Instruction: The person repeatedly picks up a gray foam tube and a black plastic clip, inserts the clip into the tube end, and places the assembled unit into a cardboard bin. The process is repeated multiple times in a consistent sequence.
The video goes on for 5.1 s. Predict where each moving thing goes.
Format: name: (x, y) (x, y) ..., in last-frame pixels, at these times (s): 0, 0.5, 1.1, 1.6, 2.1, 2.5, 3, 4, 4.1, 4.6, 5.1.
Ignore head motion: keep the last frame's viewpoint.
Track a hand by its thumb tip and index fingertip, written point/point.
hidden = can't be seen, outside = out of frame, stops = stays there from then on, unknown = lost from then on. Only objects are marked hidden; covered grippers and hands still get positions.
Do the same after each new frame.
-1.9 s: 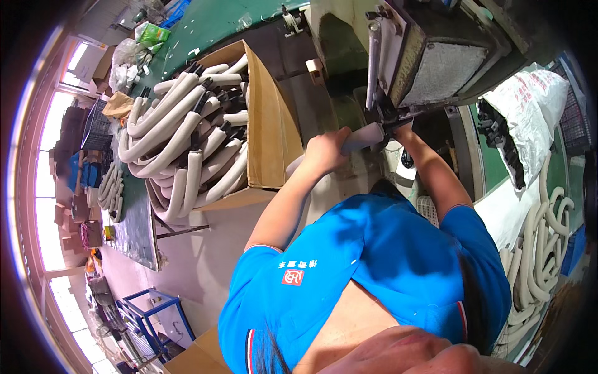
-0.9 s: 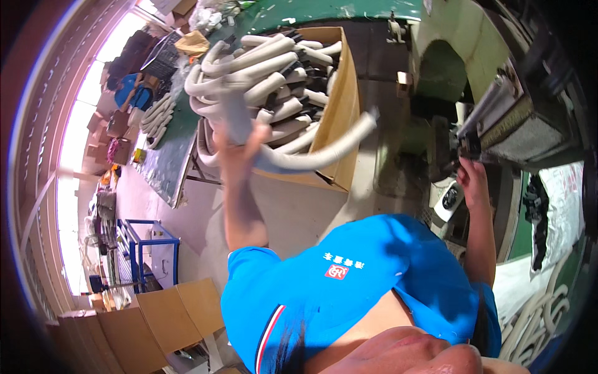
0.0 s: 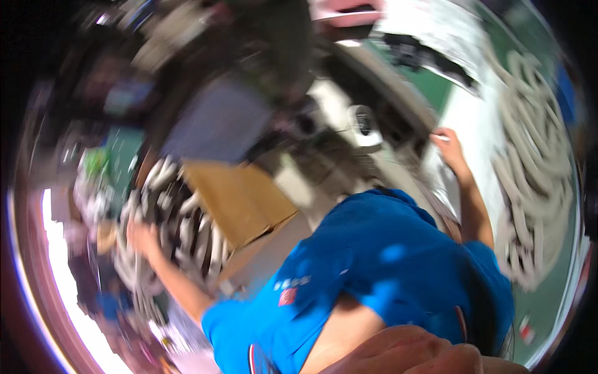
curved gray foam tube: (131, 266) (147, 269) stops
curved gray foam tube: hidden (527, 173) (371, 174) (329, 208) (326, 220) (323, 243) (293, 213) (277, 213) (277, 214) (272, 227) (272, 241)
black plastic clip: hidden hidden hidden (428, 65) (391, 120) (373, 172) (293, 131) (316, 119) (316, 119) (324, 148) (320, 174)
left hand: (156, 224)/(135, 216) (313, 211)/(313, 195) (376, 164)/(370, 133) (344, 197)/(327, 175) (345, 201)/(330, 178) (343, 235)/(333, 213) (301, 196)/(284, 182) (291, 191)/(281, 178) (290, 191)/(280, 178) (291, 206)/(285, 191) (292, 229)/(284, 213)
right hand: (438, 139)/(439, 135) (512, 148)/(520, 143) (417, 94)/(417, 90) (419, 76)/(424, 71) (402, 114)/(387, 113) (376, 150)/(367, 157) (294, 116)/(289, 108) (308, 116)/(307, 114) (306, 117)/(305, 112) (308, 115)/(308, 113) (308, 118)/(308, 128)

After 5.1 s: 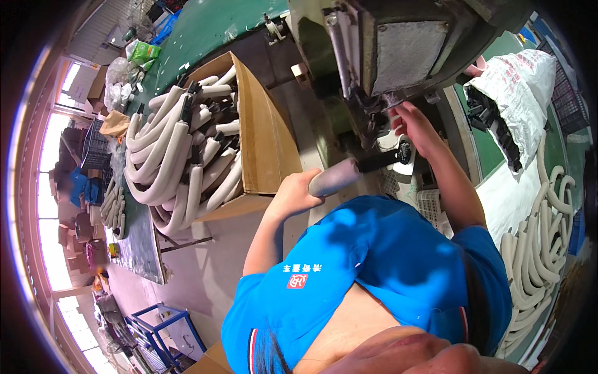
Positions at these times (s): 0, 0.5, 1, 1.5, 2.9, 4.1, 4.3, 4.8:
curved gray foam tube: (299, 201) (335, 206) (373, 214) (443, 205) (423, 198) (420, 207) (415, 208) (407, 204)
black plastic clip: (377, 162) (424, 231) (248, 147) hidden (458, 147) hidden hidden (382, 140)
black plastic clip: hidden hidden hidden hidden hidden (470, 163) (463, 161) (454, 138)
left hand: (325, 198)/(324, 180) (382, 238)/(378, 221) (292, 182)/(291, 174) (456, 205)/(454, 150) (431, 192)/(431, 158) (433, 211)/(435, 185) (431, 214)/(430, 186) (426, 210)/(427, 186)
right hand: (394, 109)/(387, 117) (425, 214)/(414, 227) (458, 164)/(456, 157) (424, 219)/(421, 200) (466, 139)/(463, 135) (485, 139)/(472, 150) (475, 135)/(462, 146) (459, 117)/(453, 135)

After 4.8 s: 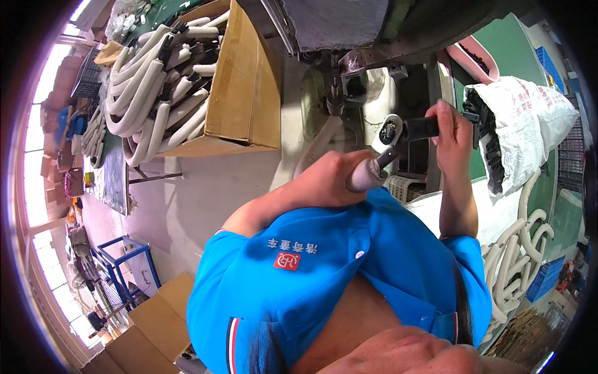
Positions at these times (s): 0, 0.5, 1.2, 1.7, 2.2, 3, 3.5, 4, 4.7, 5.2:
curved gray foam tube: (346, 182) (347, 181) (331, 178) (310, 190) (278, 154) (237, 111) (225, 121) (229, 116) (194, 143) (224, 147)
black plastic clip: (336, 108) (333, 105) (327, 119) (359, 143) hidden hidden hidden hidden (274, 139) (295, 149)
black plastic clip: (422, 128) (403, 144) (390, 153) (418, 177) (366, 102) (350, 79) (364, 83) (365, 88) (305, 107) (308, 112)
left hand: (366, 195)/(374, 170) (361, 193)/(368, 170) (347, 191)/(351, 168) (330, 204)/(317, 197) (295, 163)/(291, 147) (275, 117)/(274, 106) (283, 121)/(283, 106) (305, 112)/(311, 88) (258, 143)/(266, 118) (266, 153)/(273, 128)
right hand: (436, 107)/(423, 125) (416, 104)/(416, 119) (399, 123)/(405, 137) (425, 154)/(434, 163) (374, 78)/(368, 91) (356, 62)/(358, 57) (367, 66)/(364, 64) (352, 78)/(358, 72) (360, 81)/(359, 87) (345, 84)/(356, 99)

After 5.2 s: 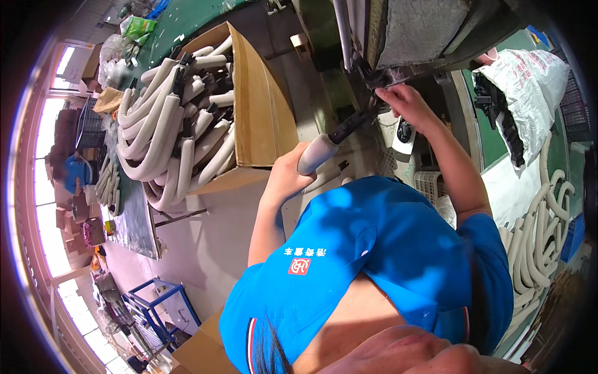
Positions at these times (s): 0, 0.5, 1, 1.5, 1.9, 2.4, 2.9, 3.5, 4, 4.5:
curved gray foam tube: (297, 176) (297, 183) (239, 182) (99, 131) (133, 110) (127, 122) stops
curved gray foam tube: hidden hidden hidden hidden (505, 263) (506, 269) (476, 184) (417, 195) (389, 209) (342, 138)
black plastic clip: (343, 165) (329, 150) (308, 128) hidden hidden hidden hidden hidden hidden hidden
black plastic clip: (349, 127) (401, 188) (372, 163) (164, 46) hidden hidden hidden hidden hidden hidden
black plastic clip: hidden hidden hidden hidden hidden hidden hidden (466, 117) (437, 158) (370, 84)
left hand: (314, 174)/(316, 148) (346, 204)/(357, 181) (304, 192)/(309, 169) (133, 79)/(132, 73) (166, 80)/(152, 71) (340, 176)/(342, 162) (406, 201)/(418, 169) (392, 186)/(385, 160) (384, 196)/(383, 172) (350, 129)/(339, 109)
right hand: (378, 94)/(391, 107) (391, 187)/(384, 180) (411, 146)/(391, 145) (424, 148)/(422, 148) (473, 209)/(475, 211) (499, 243)/(509, 241) (495, 133)/(494, 133) (473, 107)/(466, 109) (448, 139)/(441, 143) (378, 79)/(378, 76)

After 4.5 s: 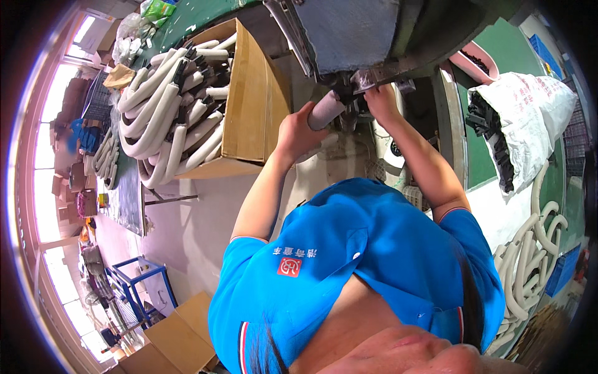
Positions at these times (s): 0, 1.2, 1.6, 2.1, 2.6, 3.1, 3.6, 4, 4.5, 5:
curved gray foam tube: (304, 138) (285, 129) (260, 147) (261, 170) (314, 187) (400, 202) (474, 205) (479, 206) (440, 204) (412, 205)
black plastic clip: (352, 92) (371, 107) (352, 135) (331, 146) (387, 209) (264, 121) hidden hidden hidden hidden
black plastic clip: hidden hidden hidden hidden hidden hidden hidden hidden (477, 109) (453, 151)
left hand: (325, 133)/(318, 112) (325, 130)/(323, 110) (300, 154)/(307, 136) (290, 176)/(291, 159) (353, 210)/(355, 196) (285, 149)/(286, 143) (461, 191)/(472, 131) (435, 182)/(434, 142) (410, 204)/(418, 161) (402, 207)/(411, 176)
right hand: (363, 88)/(364, 84) (367, 97)/(369, 94) (362, 100)/(356, 101) (380, 104)/(377, 98) (375, 190)/(371, 197) (446, 185)/(434, 166) (395, 220)/(396, 203) (447, 161)/(432, 159) (469, 115)/(470, 114) (473, 137)/(462, 137)

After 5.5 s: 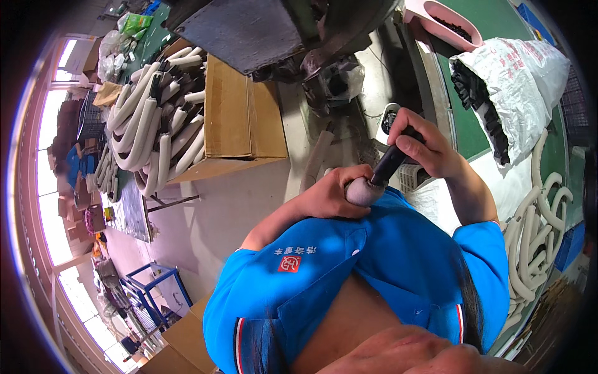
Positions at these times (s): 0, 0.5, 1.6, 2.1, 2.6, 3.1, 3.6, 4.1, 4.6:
curved gray foam tube: (336, 196) (252, 173) (229, 153) (227, 144) (131, 171) (105, 120) (125, 104) (106, 120) (106, 120)
curved gray foam tube: hidden hidden hidden hidden hidden hidden (475, 272) (471, 242) (251, 188)
black plastic clip: (330, 126) hidden hidden hidden (208, 109) hidden hidden hidden hidden
black plastic clip: (392, 161) (316, 87) (315, 93) (315, 91) (140, 90) (155, 65) hidden hidden hidden
left hand: (365, 209)/(377, 185) (314, 131)/(316, 103) (301, 126)/(314, 110) (297, 131)/(300, 105) (151, 151)/(146, 136) (135, 82)/(135, 78) (174, 94)/(167, 71) (394, 194)/(410, 171) (264, 198)/(259, 156)
right hand: (397, 137)/(393, 139) (319, 64)/(320, 65) (311, 125)/(313, 109) (328, 116)/(325, 104) (360, 92)/(356, 92) (380, 125)/(374, 124) (482, 216)/(490, 215) (498, 198)/(505, 190) (480, 125)/(484, 121)

